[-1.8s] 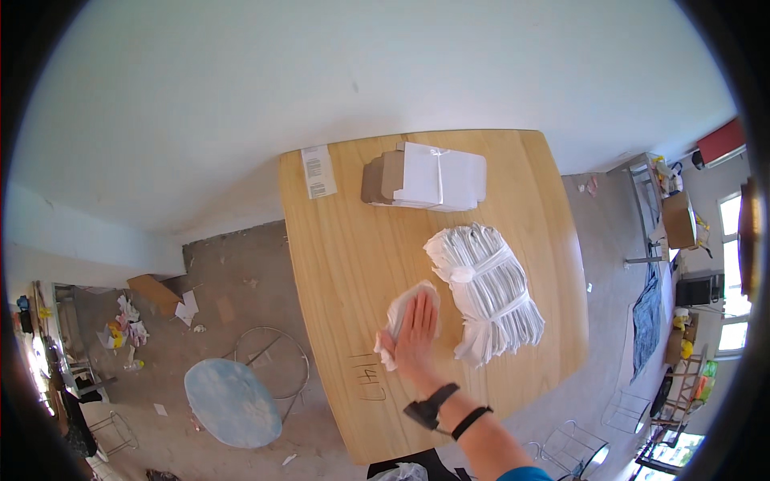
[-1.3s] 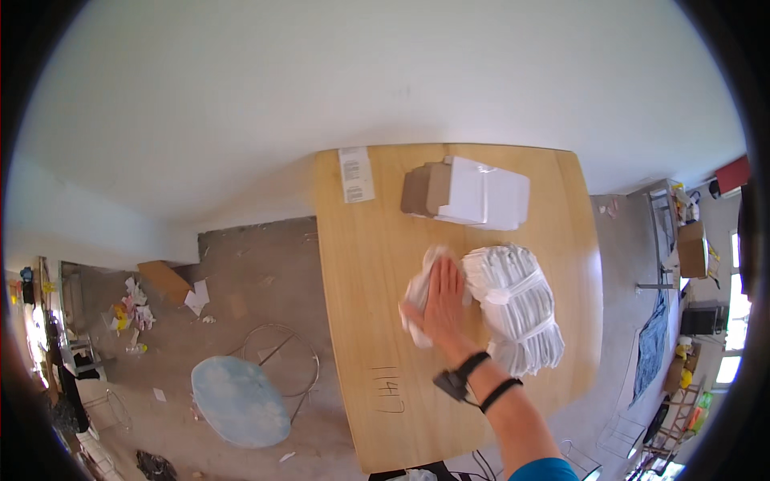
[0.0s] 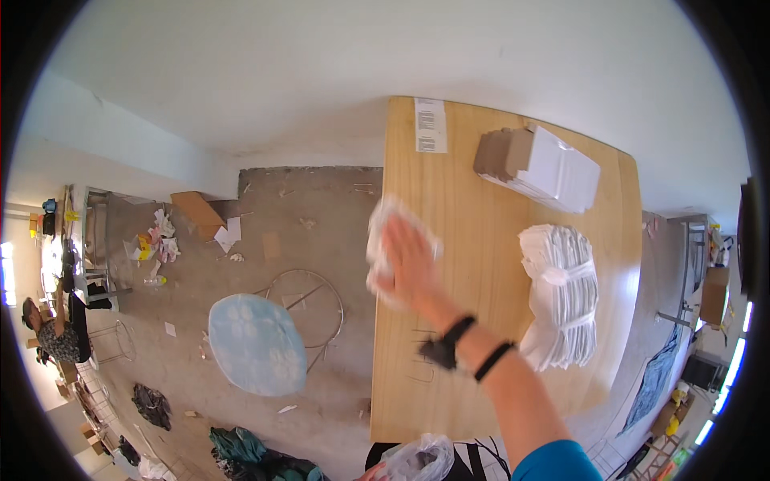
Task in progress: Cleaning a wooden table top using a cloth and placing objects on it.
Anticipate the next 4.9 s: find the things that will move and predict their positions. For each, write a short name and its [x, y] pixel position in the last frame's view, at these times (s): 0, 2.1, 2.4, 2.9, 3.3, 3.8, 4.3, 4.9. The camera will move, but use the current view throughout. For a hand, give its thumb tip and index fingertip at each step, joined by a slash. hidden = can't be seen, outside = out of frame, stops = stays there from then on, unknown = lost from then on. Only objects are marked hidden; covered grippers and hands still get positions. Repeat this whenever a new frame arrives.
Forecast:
white wiping cloth: [399, 251] [577, 273] [584, 191] [609, 175] [596, 349] [583, 232] [583, 361] [594, 369]
translucent white plastic bag: [416, 461] [515, 454] hidden hidden hidden [486, 464] [488, 466] [448, 476]
left hand: [381, 480]/[374, 467] [493, 477]/[486, 472] outside/[485, 471] unknown
right hand: [376, 281]/[387, 235] [574, 289]/[576, 264] [572, 196]/[574, 171] [607, 179]/[614, 161] [583, 360]/[597, 343] [571, 253]/[575, 234] [574, 369]/[585, 350] [583, 366]/[603, 356]

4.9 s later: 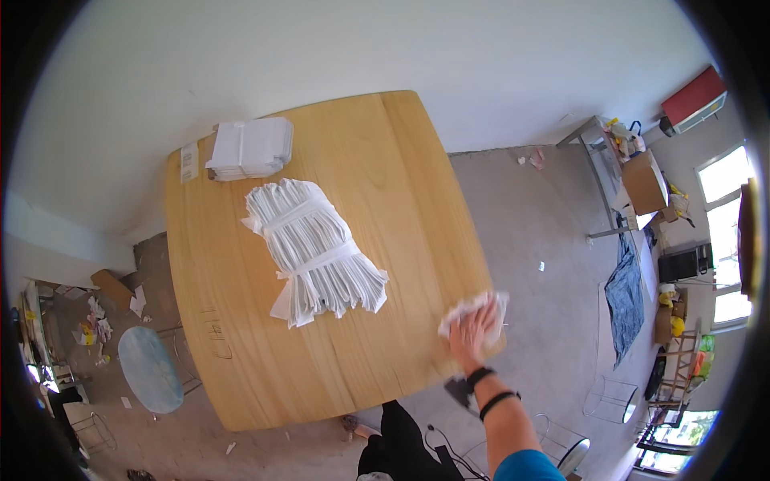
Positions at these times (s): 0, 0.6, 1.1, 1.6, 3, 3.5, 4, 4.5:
white wiping cloth: [475, 317] [366, 372] [324, 384] [206, 320] outside hidden hidden hidden
translucent white plastic bag: [375, 476] outside [309, 471] [250, 465] outside outside outside outside
left hand: outside outside outside outside outside outside outside/[283, 480] outside
right hand: [456, 318]/[481, 299] [352, 393]/[362, 368] [307, 412]/[309, 381] [209, 355]/[197, 337] outside outside outside outside

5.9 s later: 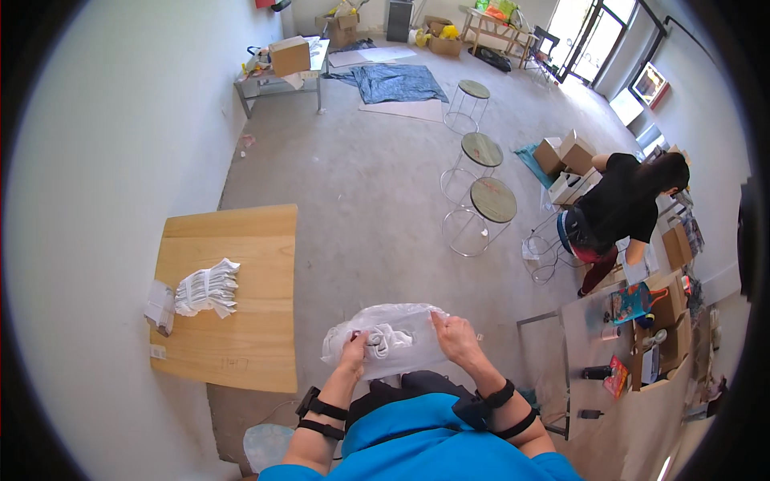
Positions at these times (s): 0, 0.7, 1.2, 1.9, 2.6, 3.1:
translucent white plastic bag: [391, 339] [480, 364] [545, 384] [604, 349] [598, 339] [598, 339]
left hand: [365, 331]/[367, 331] [374, 366]/[373, 359] [423, 386]/[418, 377] [457, 419]/[449, 415] [538, 409]/[545, 389] [466, 436]/[486, 424]
right hand: [432, 313]/[440, 333] [475, 355]/[475, 355] [561, 395]/[560, 389] [617, 360]/[616, 356] [504, 383]/[491, 382] [446, 415]/[423, 417]

